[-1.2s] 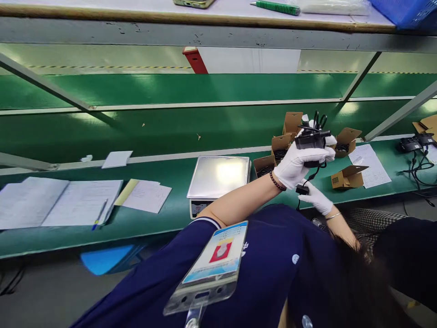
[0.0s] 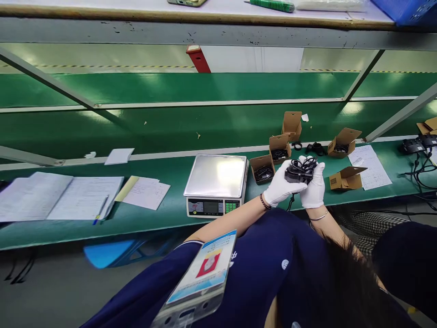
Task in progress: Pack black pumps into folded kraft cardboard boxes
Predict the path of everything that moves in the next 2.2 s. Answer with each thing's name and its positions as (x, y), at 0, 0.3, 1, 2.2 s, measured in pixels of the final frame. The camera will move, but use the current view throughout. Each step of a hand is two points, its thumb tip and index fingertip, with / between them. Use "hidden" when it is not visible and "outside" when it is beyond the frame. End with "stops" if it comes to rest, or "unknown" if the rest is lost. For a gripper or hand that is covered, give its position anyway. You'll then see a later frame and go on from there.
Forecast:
black pump with cable: (300, 170) (305, 172) (283, 147) (283, 155)
left hand: (308, 187)/(300, 164) (310, 189)/(302, 164) (289, 154)/(294, 145) (288, 172)/(286, 147)
right hand: (323, 163)/(308, 155) (328, 166)/(306, 156) (295, 177)/(284, 172) (299, 149)/(298, 158)

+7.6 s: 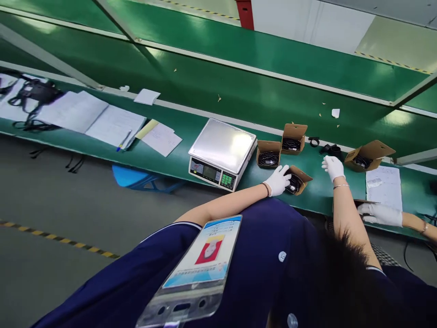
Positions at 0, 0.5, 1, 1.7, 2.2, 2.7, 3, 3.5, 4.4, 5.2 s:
black ring clamp: hidden (330, 149) (317, 161) (297, 180) hidden hidden hidden hidden hidden hidden
right hand: (323, 157)/(321, 159) (345, 149)/(342, 152) unknown

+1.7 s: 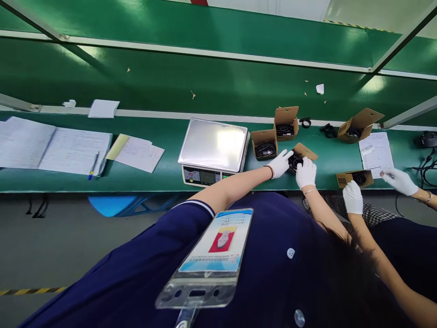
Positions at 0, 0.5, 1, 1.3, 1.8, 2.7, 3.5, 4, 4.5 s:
kraft cardboard box: (300, 159) (296, 162) (295, 163) (297, 162) (295, 166) (292, 165) (290, 168) (292, 168) (294, 169)
right hand: (294, 170)/(292, 165) (291, 168)/(288, 164) (300, 176)/(300, 163) (325, 179)/(334, 161) unknown

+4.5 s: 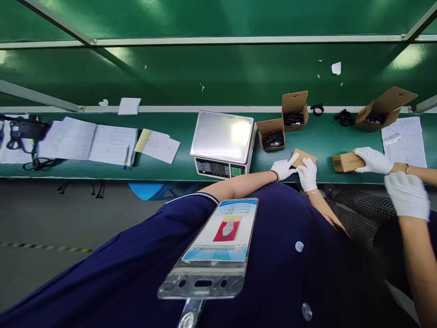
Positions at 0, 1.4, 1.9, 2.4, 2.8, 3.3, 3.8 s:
kraft cardboard box: (303, 160) (298, 166) (298, 161) (298, 154) (303, 149) (313, 152) (318, 152)
left hand: (298, 170)/(296, 155) (299, 170)/(304, 169) unknown

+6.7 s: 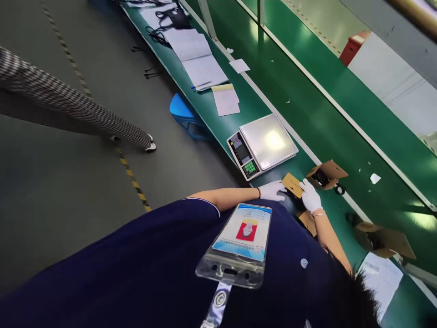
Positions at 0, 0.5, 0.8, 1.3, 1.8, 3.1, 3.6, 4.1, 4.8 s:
kraft cardboard box: (292, 186) (291, 184) (291, 185) (294, 186) (297, 185) (304, 180) stops
kraft cardboard box: (326, 176) (326, 176) (326, 176) (326, 176) (326, 176) (326, 176) (324, 177) (326, 180) (321, 183)
black ring clamp: (339, 190) (339, 190) (339, 190) (339, 190) (339, 190) (341, 189) (352, 194) hidden hidden
left hand: (290, 192)/(291, 183) (286, 188)/(293, 175) (282, 194)/(291, 181) (281, 191)/(293, 180) (289, 194)/(292, 178) (311, 178)/(313, 165) (314, 175)/(312, 171) (311, 183)/(319, 177) (312, 183)/(322, 182)
right hand: (305, 193)/(300, 184) (288, 192)/(291, 180) (286, 197)/(290, 183) (286, 194)/(288, 192) (290, 194)/(287, 193) (338, 193)/(341, 191) (342, 194)/(342, 194) (318, 182)/(314, 181) (328, 189)/(325, 184)

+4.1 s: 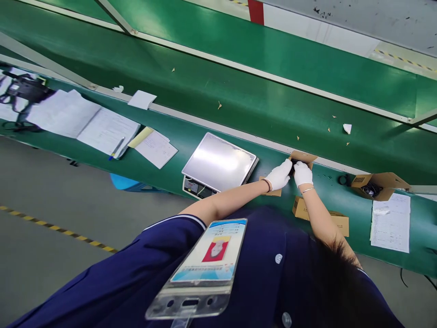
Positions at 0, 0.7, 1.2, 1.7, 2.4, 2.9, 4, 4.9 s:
kraft cardboard box: (300, 163) (298, 169) (296, 179) (293, 174) (291, 174) (289, 174) (296, 172) (296, 170)
left hand: (288, 176)/(293, 164) (289, 175)/(298, 167) (285, 181)/(296, 167) (291, 175)/(286, 157) (285, 177)/(292, 164) (284, 186)/(292, 164) (291, 184)/(291, 162) (285, 181)/(296, 171)
right hand: (296, 167)/(292, 168) (308, 168)/(304, 164) (303, 189)/(307, 176) (307, 181)/(300, 171) (288, 185)/(292, 172) (292, 186)/(294, 171) (297, 182)/(299, 176) (290, 179)/(292, 181)

